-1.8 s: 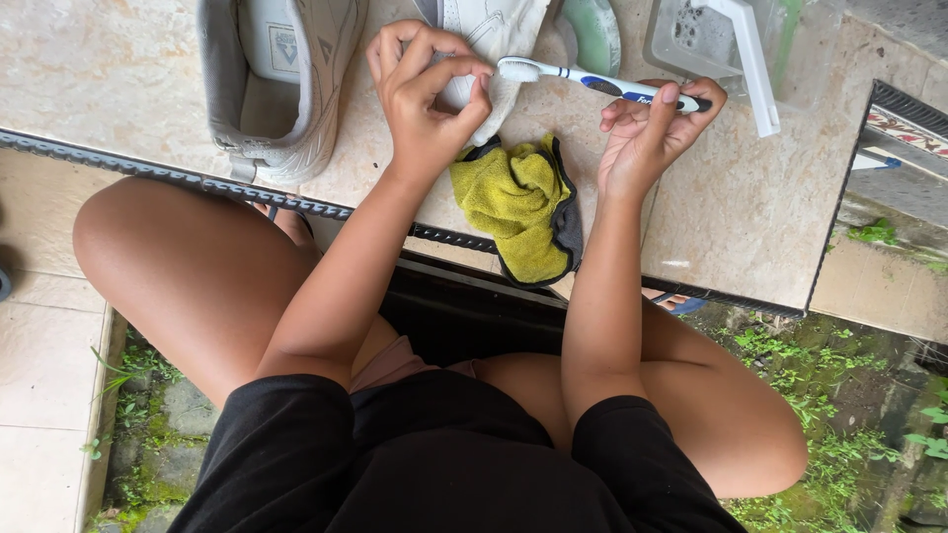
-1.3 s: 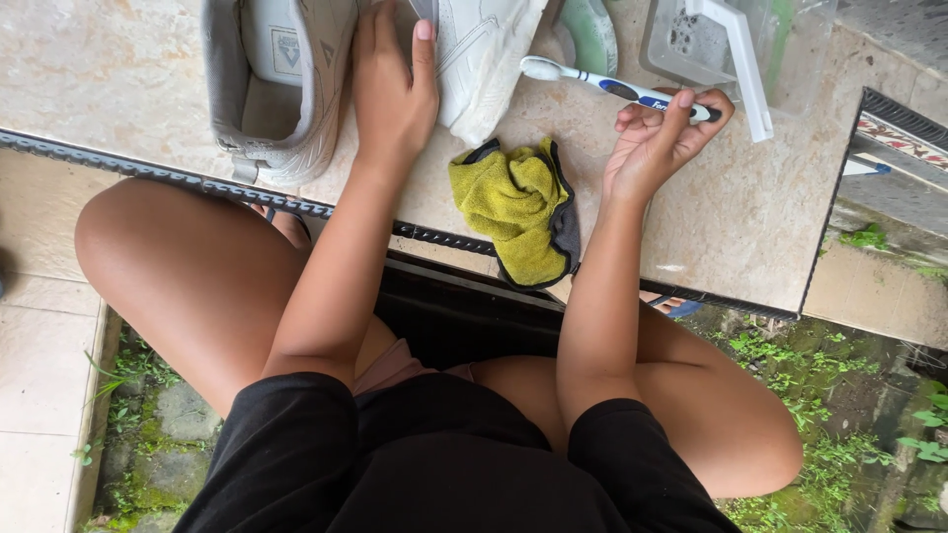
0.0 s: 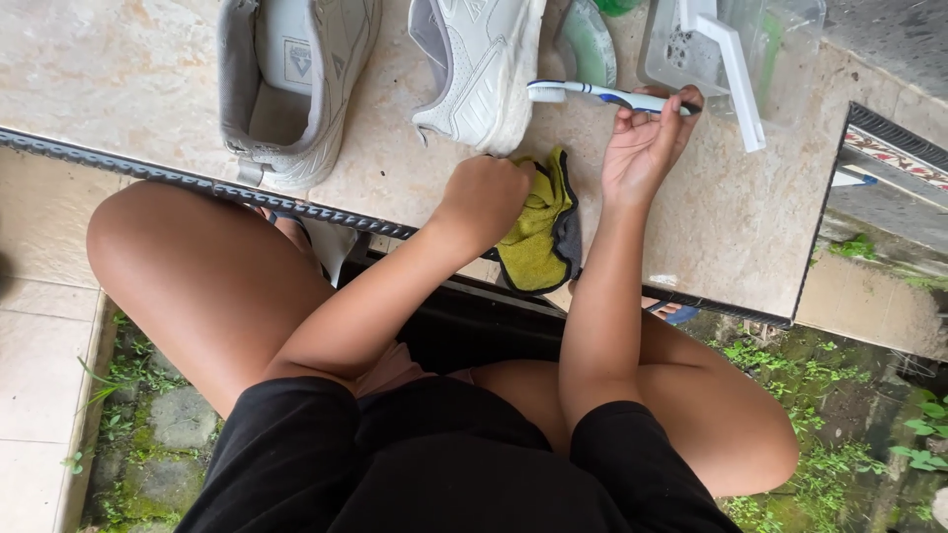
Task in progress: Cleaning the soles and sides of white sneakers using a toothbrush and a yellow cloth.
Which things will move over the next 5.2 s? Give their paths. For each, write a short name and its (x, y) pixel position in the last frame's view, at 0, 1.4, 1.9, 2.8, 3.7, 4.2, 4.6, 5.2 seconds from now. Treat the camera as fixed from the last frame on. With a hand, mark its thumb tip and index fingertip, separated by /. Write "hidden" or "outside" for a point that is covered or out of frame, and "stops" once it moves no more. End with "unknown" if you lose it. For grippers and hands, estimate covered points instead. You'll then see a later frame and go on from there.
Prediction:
white sneaker: (477, 56) (485, 51) (487, 52) (487, 43) (488, 42) (494, 68) stops
blue and white toothbrush: (613, 96) (603, 123) (602, 123) (600, 125) (596, 120) (612, 100) (607, 125) (639, 142)
left hand: (491, 187)/(507, 187) (476, 63)/(439, 94) (476, 61)/(439, 95) (475, 62)/(437, 93) (476, 61)/(438, 91) (469, 94)/(440, 102) (469, 96)/(452, 104) (468, 85)/(466, 87)
right hand: (673, 98)/(679, 99) (638, 116)/(655, 117) (631, 119)/(649, 112) (636, 117)/(627, 112) (638, 115)/(654, 74) (623, 103)/(639, 105) (619, 113)/(633, 119) (659, 110)/(647, 123)

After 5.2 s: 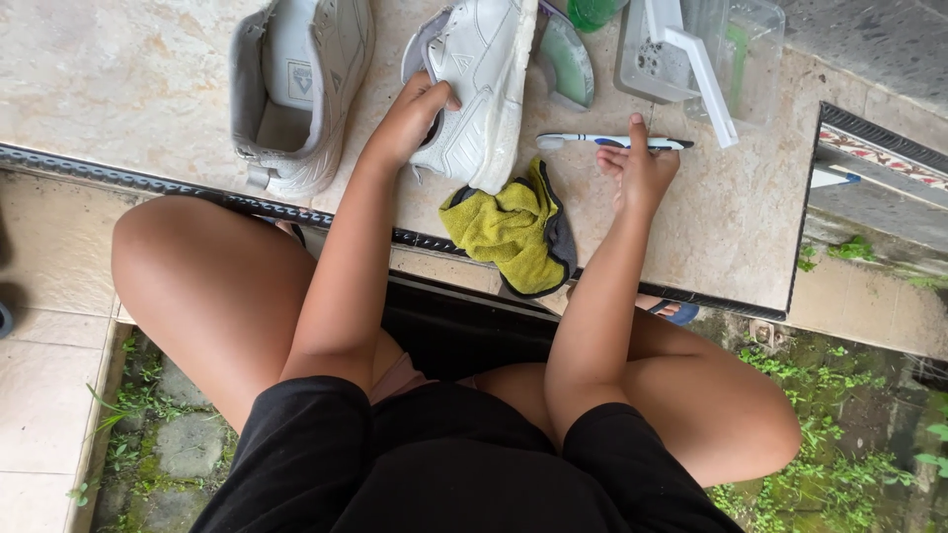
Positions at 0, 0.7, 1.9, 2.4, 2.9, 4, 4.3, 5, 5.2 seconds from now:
white sneaker: (481, 81) (476, 84) (464, 85) (459, 99) (459, 100) (468, 100) (472, 95) (474, 93) (462, 95)
blue and white toothbrush: (615, 141) (577, 138) stops
yellow and gray cloth: (511, 228) (510, 231) (511, 163) (506, 197) (508, 199) (495, 205) (489, 210) (492, 197) (512, 157)
left hand: (454, 98)/(452, 100) (449, 91)/(453, 87) (439, 116)/(454, 69) (436, 111)/(448, 64) (433, 111)/(434, 86) (446, 34)/(469, 57) (462, 39)/(459, 44) (448, 33)/(449, 31) (424, 25)/(441, 49)
right hand: (634, 114)/(626, 129) (530, 184)/(536, 186) (537, 80)/(504, 37) (521, 144)/(491, 116) (518, 147)/(489, 119) (499, 132)/(486, 82) (488, 136)/(467, 89) (498, 153)/(464, 118) (542, 136)/(537, 75)

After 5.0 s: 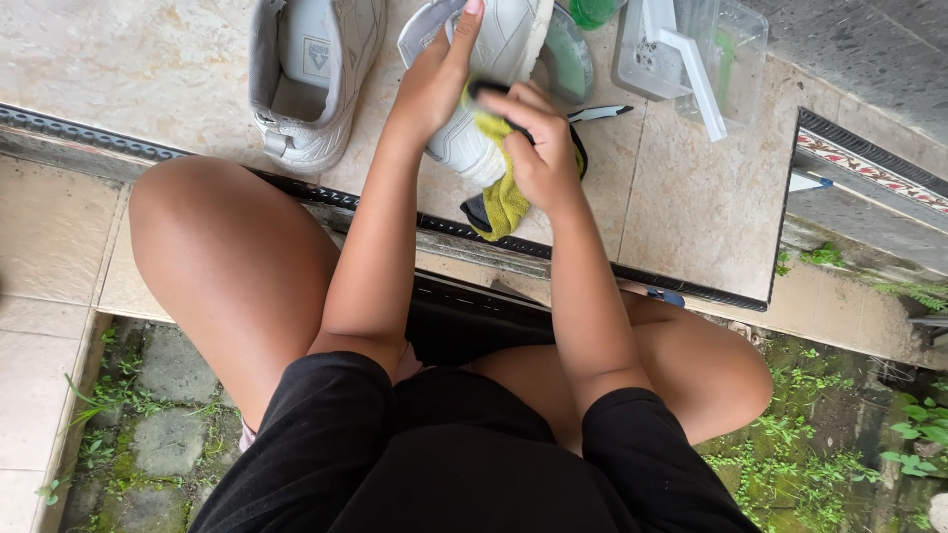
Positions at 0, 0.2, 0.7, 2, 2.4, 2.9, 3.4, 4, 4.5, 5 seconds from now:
white sneaker: (489, 67) (477, 70) (448, 72) (478, 25) (483, 19) (488, 11) stops
yellow and gray cloth: (507, 166) (528, 125) (582, 82) (479, 120) (478, 134) (476, 130) (477, 130) (482, 137) (481, 135) (466, 124)
left hand: (472, 2)/(464, 10) outside/(455, 28) (549, 41)/(560, 15) (461, 42)/outside (500, 61)/(475, 15) (492, 48)/(510, 4) (503, 49)/(514, 20) (507, 62)/(523, 33) (506, 67)/(523, 30) (481, 109)/outside
right hand: (508, 129)/(477, 93) (552, 113)/(551, 51) (578, 106)/(636, 30) (462, 112)/(518, 43) (514, 86)/(516, 79) (482, 115)/(487, 81) (504, 135)/(520, 73) (508, 109)/(521, 81) (498, 135)/(522, 83) (491, 146)/(516, 75)

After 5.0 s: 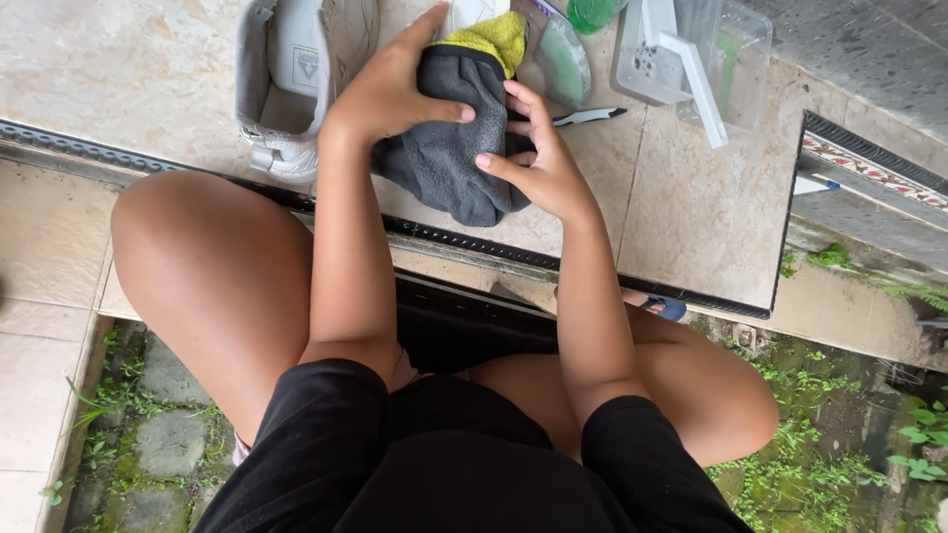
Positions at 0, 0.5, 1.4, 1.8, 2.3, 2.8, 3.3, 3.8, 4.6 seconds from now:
yellow and gray cloth: (455, 133) (448, 134) (445, 118) (452, 125) (459, 120) (501, 70) (492, 97) (468, 111) (456, 115)
left hand: (470, 119)/(441, 6) (471, 81)/(439, 12) (541, 114)/(539, 56) (531, 112)/(513, 42) (537, 121)/(541, 55) (461, 66)/(477, 58) (431, 62)/(459, 45) (411, 49)/(454, 26) (438, 59)/(484, 21)
right hand: (480, 156)/(506, 83) (471, 169)/(482, 102) (524, 163)/(520, 139) (546, 148)/(559, 107) (632, 89)/(617, 30) (578, 102)/(598, 53) (659, 96)/(640, 60) (610, 137)/(589, 150) (579, 134)/(574, 128)

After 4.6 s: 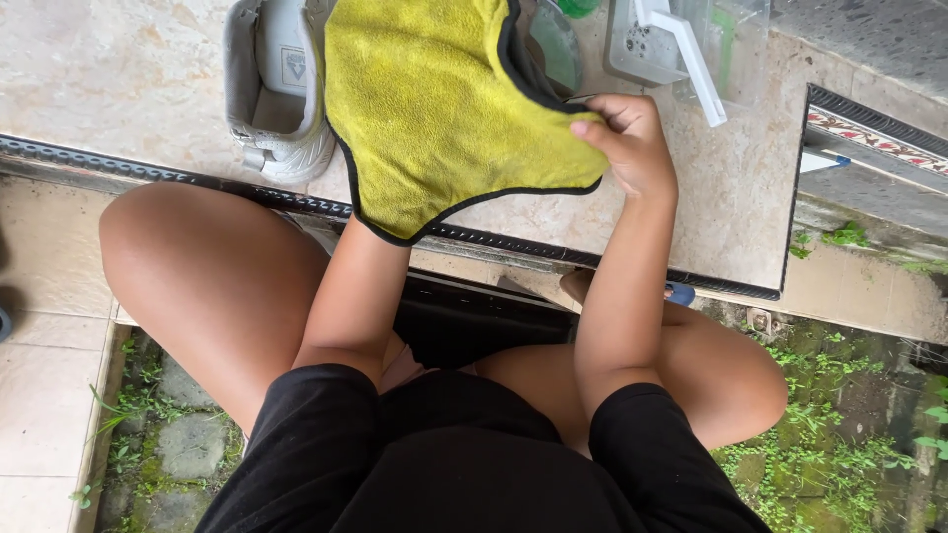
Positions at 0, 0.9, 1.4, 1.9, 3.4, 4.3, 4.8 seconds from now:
white sneaker: hidden (457, 77) (468, 78) (482, 70) (478, 67) (485, 73) (452, 64)
yellow and gray cloth: (444, 111) (662, 126) (540, 161) (551, 174) (556, 173) (554, 179) (633, 146)
left hand: (420, 55)/(464, 14) (416, 35)/(393, 14) (464, 51)/(426, 47) (469, 50)/(443, 31) (448, 53)/(433, 39) (460, 52)/(446, 27) (419, 25)/(398, 7)
right hand: (571, 123)/(565, 118) (824, 110)/(788, 29) (520, 110)/(515, 70) (535, 106)/(522, 74) (500, 167)/(481, 168) (527, 145)/(508, 130) (756, 116)/(727, 76)

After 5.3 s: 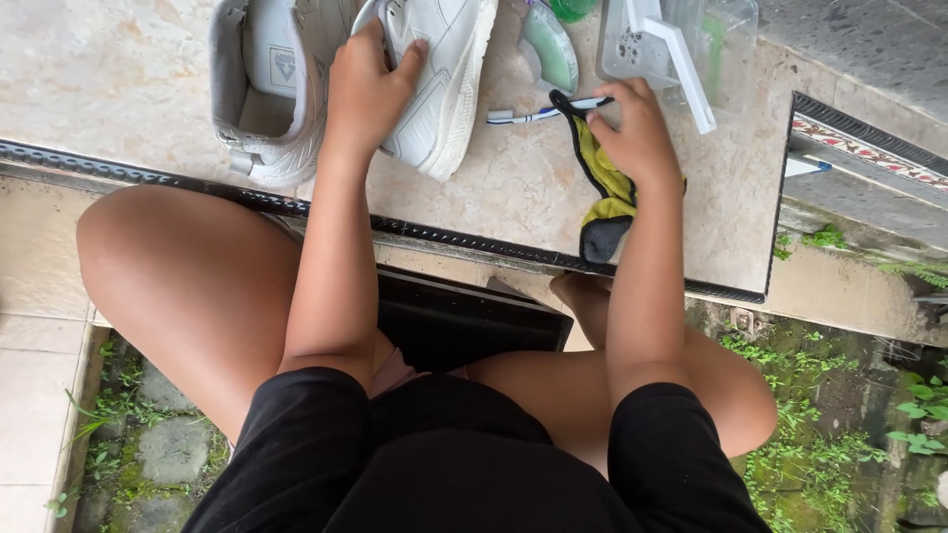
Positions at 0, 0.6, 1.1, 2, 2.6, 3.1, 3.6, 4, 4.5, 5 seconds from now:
white sneaker: (441, 74) (448, 67) (447, 70) (428, 63) (488, 84) (447, 57) (434, 39) (473, 78) (478, 89) (488, 93)
blue and white toothbrush: (551, 111) (551, 123) (550, 120) (603, 66) (613, 73) (618, 72) (623, 46) (630, 74) stops
left hand: (419, 43)/(389, 68) (447, 57)/(383, 86) (447, 53)/(387, 88) (430, 105)/(370, 114) (482, 94)/(478, 20) outside (331, 29)/outside (407, 145)/(407, 143) (405, 169)/(404, 120) (516, 44)/(477, 1)
right hand: (591, 112)/(593, 93) (591, 132)/(576, 119) (579, 159)/(579, 131) (619, 92)/(622, 79) (632, 91)/(633, 79) (634, 91)/(640, 85) (642, 75)/(646, 59) (664, 107)/(657, 95) stops

